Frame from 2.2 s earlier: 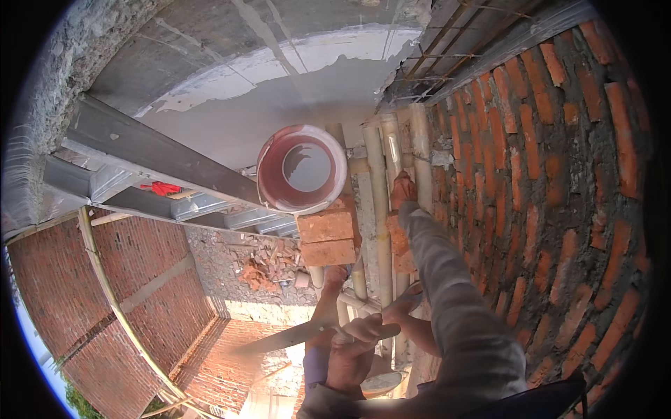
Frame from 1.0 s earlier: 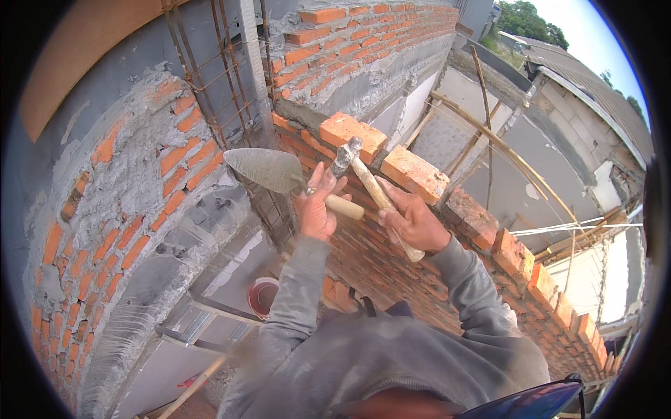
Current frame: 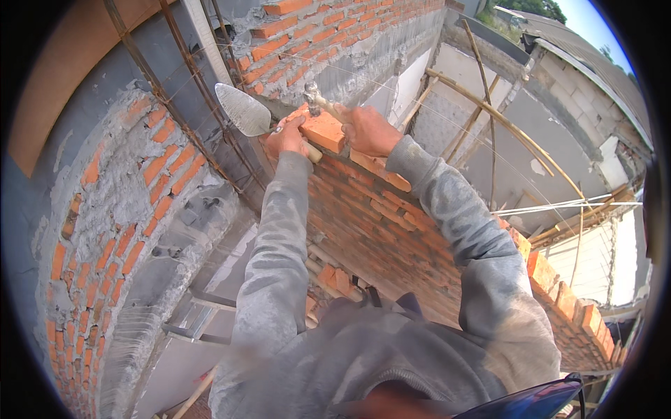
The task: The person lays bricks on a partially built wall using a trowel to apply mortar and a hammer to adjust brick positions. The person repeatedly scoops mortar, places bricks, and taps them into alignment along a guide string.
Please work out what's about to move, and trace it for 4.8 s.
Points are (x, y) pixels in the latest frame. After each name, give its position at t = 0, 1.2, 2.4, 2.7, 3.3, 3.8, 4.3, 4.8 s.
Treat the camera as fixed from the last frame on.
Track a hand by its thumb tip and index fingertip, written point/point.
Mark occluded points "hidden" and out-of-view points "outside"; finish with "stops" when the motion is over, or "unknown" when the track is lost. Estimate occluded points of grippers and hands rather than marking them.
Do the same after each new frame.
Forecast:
pointed steel trowel with wooden handle: (247, 113) (254, 236) (347, 189) (388, 225) (442, 342) (391, 294) (277, 169) (291, 185)
hammer with wooden handle: (326, 106) (315, 262) (276, 320) (267, 298) (282, 293) (293, 289) (294, 305) (295, 321)
left hand: (303, 115)/(295, 115) (305, 246)/(296, 230) (283, 316)/(273, 311) (287, 297)/(273, 289) (292, 256)/(291, 257) (295, 273)/(293, 268) (293, 341)/(291, 336) (291, 347)/(289, 341)
right hand: (349, 130)/(344, 110) (315, 273)/(305, 253) (371, 224)/(377, 238) (405, 264)/(410, 265) (415, 364)/(409, 369) (396, 298)/(400, 301) (311, 200)/(320, 201) (325, 219)/(333, 220)

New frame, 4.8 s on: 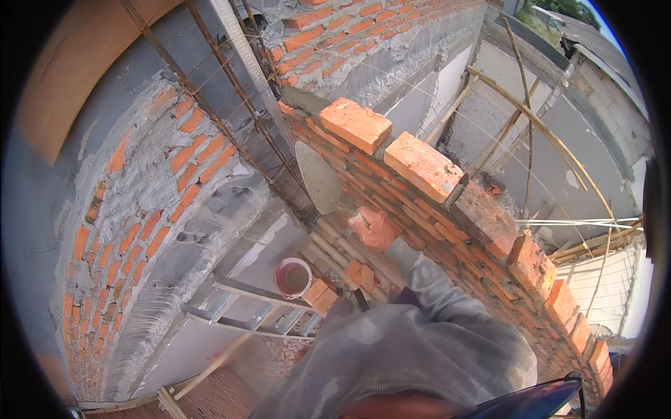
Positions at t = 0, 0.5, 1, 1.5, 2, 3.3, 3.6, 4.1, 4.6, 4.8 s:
pointed steel trowel with wooden handle: (321, 182) (366, 266) (353, 260) (339, 244) stops
hammer with wooden handle: (314, 314) (313, 329) (381, 321) (386, 321) (388, 321) (366, 327) (329, 307) (326, 286) (360, 274) (392, 296)
red clay brick: (354, 271) (354, 271) (354, 271) (354, 271) (354, 270) (335, 297) (314, 277) (320, 252) (303, 254) (275, 193)
left hand: (307, 339)/(305, 333) (304, 312)/(304, 306) (377, 318)/(375, 313) (381, 307)/(381, 303) (379, 308)/(380, 304) (361, 312)/(361, 309) (316, 293)/(314, 278) (321, 263)/(319, 243) (302, 250)/(302, 239) (271, 194)/(275, 178)
right hand: (353, 220)/(362, 220) (383, 285)/(387, 279) (375, 277)/(378, 272) (359, 257)/(362, 252) (349, 266)/(351, 256) (343, 298)/(344, 292) (334, 290)/(335, 268) (329, 283)/(326, 258) (370, 283)/(365, 282) (398, 298)/(408, 300)

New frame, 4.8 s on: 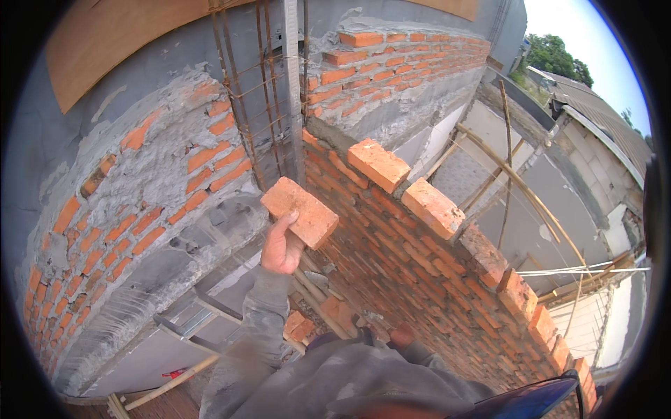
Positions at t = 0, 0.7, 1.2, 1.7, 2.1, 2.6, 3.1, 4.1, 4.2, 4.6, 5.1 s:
hammer with wooden handle: (377, 330) (407, 329) (413, 271) (371, 129) (358, 112) (352, 120) (352, 106) (347, 120) (353, 122) (365, 254) (378, 291)
red clay brick: (300, 213) (333, 128) (334, 130) (337, 129) (336, 131) (334, 132) (334, 130) (332, 132) (333, 133) (326, 133) (313, 132)
left hand: (294, 213)/(295, 200) (333, 123)/(323, 124) (332, 128)/(324, 127) (334, 128)/(325, 130) (334, 128)/(325, 129) (332, 129)/(323, 130) (336, 133)/(333, 141) (335, 133)/(338, 140) (328, 137)/(327, 145) (326, 134)/(306, 129) (297, 147)/(285, 154)
right hand: (383, 332)/(392, 334) (417, 342)/(413, 349) (442, 313)/(420, 313) (384, 152)/(378, 151) (367, 131)/(367, 114) (361, 137)/(363, 136) (360, 123)/(361, 106) (355, 135)/(356, 122) (356, 142)/(359, 126) (369, 276)/(372, 269) (389, 311)/(388, 303)

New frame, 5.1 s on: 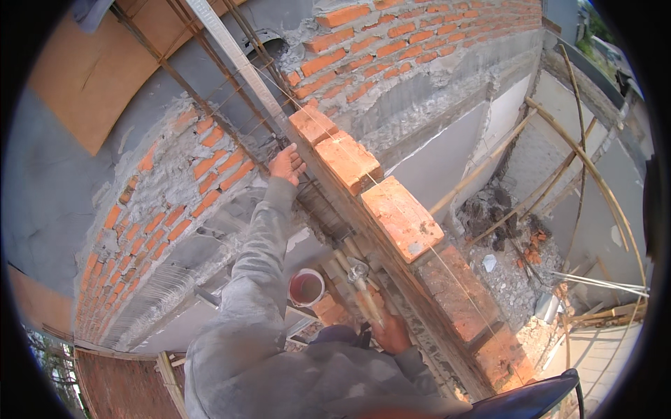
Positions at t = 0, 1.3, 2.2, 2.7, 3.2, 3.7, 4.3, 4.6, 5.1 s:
hammer with wooden handle: (366, 296) (370, 292) (322, 114) (307, 109) (342, 141) (356, 215) (362, 168) (364, 169) (412, 228)
red clay brick: (313, 125) (315, 123) (333, 124) (323, 125) (317, 126) stops
left hand: (293, 144)/(291, 149) (310, 129)/(299, 123) (305, 129)/(312, 111) (302, 132)/(309, 119) (317, 155)/(332, 141) (322, 155)/(321, 128) (336, 165)/(361, 143) (334, 164)/(360, 141) (380, 210)/(423, 171)
right hand: (371, 321)/(376, 311) (379, 318)/(379, 304) (327, 136)/(337, 132) (314, 124)/(325, 120) (351, 176)/(360, 150) (352, 251)/(360, 230) (372, 207)/(381, 175) (374, 210)/(383, 192) (413, 282)/(427, 240)

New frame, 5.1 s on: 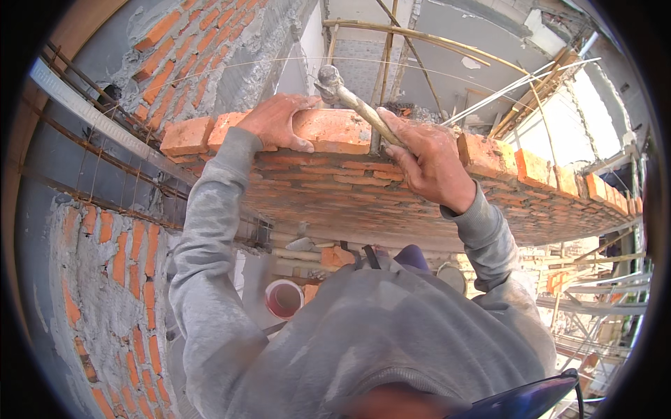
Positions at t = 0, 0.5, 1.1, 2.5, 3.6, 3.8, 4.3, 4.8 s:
hammer with wooden handle: (362, 108) (399, 137) (458, 146) (512, 172) (540, 180) (543, 183) (540, 245) (582, 219)
left hand: (301, 151)/(308, 99) (313, 150)/(323, 102) (382, 164)/(387, 120) (466, 167)/(469, 131) (507, 177)/(511, 154) (503, 176)/(509, 154) (541, 182)/(545, 163) (551, 192)/(557, 162)
right hand: (394, 147)/(383, 102) (422, 180)/(421, 136) (489, 192)/(482, 150) (510, 209)/(514, 190) (538, 216)/(550, 192) (538, 211)/(554, 190) (528, 249)/(527, 248) (572, 227)/(583, 220)

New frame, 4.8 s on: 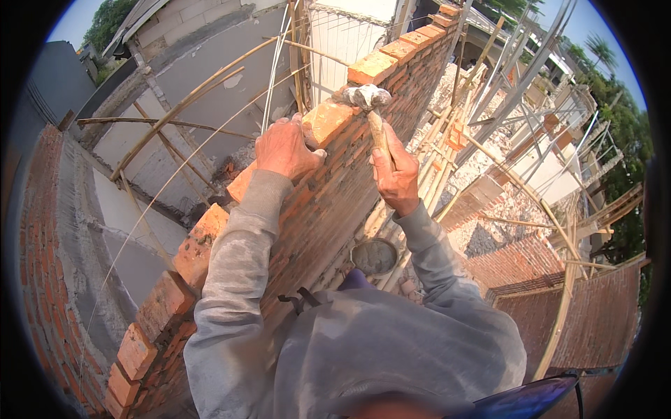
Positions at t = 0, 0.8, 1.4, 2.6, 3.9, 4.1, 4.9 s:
hammer with wooden handle: (377, 130) (347, 119) (386, 216) hidden hidden hidden hidden
left hand: (317, 155)/(294, 120) (312, 156)/(294, 139) (310, 138)/(288, 96) (373, 194)/(356, 199) (434, 128)/(438, 120) (418, 123)/(418, 118) (421, 137)/(418, 135)
right hand: (375, 153)/(380, 127) (354, 142)/(356, 111) (380, 215)/(376, 208) (391, 308)/(395, 310) (405, 208)/(404, 208) (432, 240)/(434, 244) (449, 201)/(451, 204)

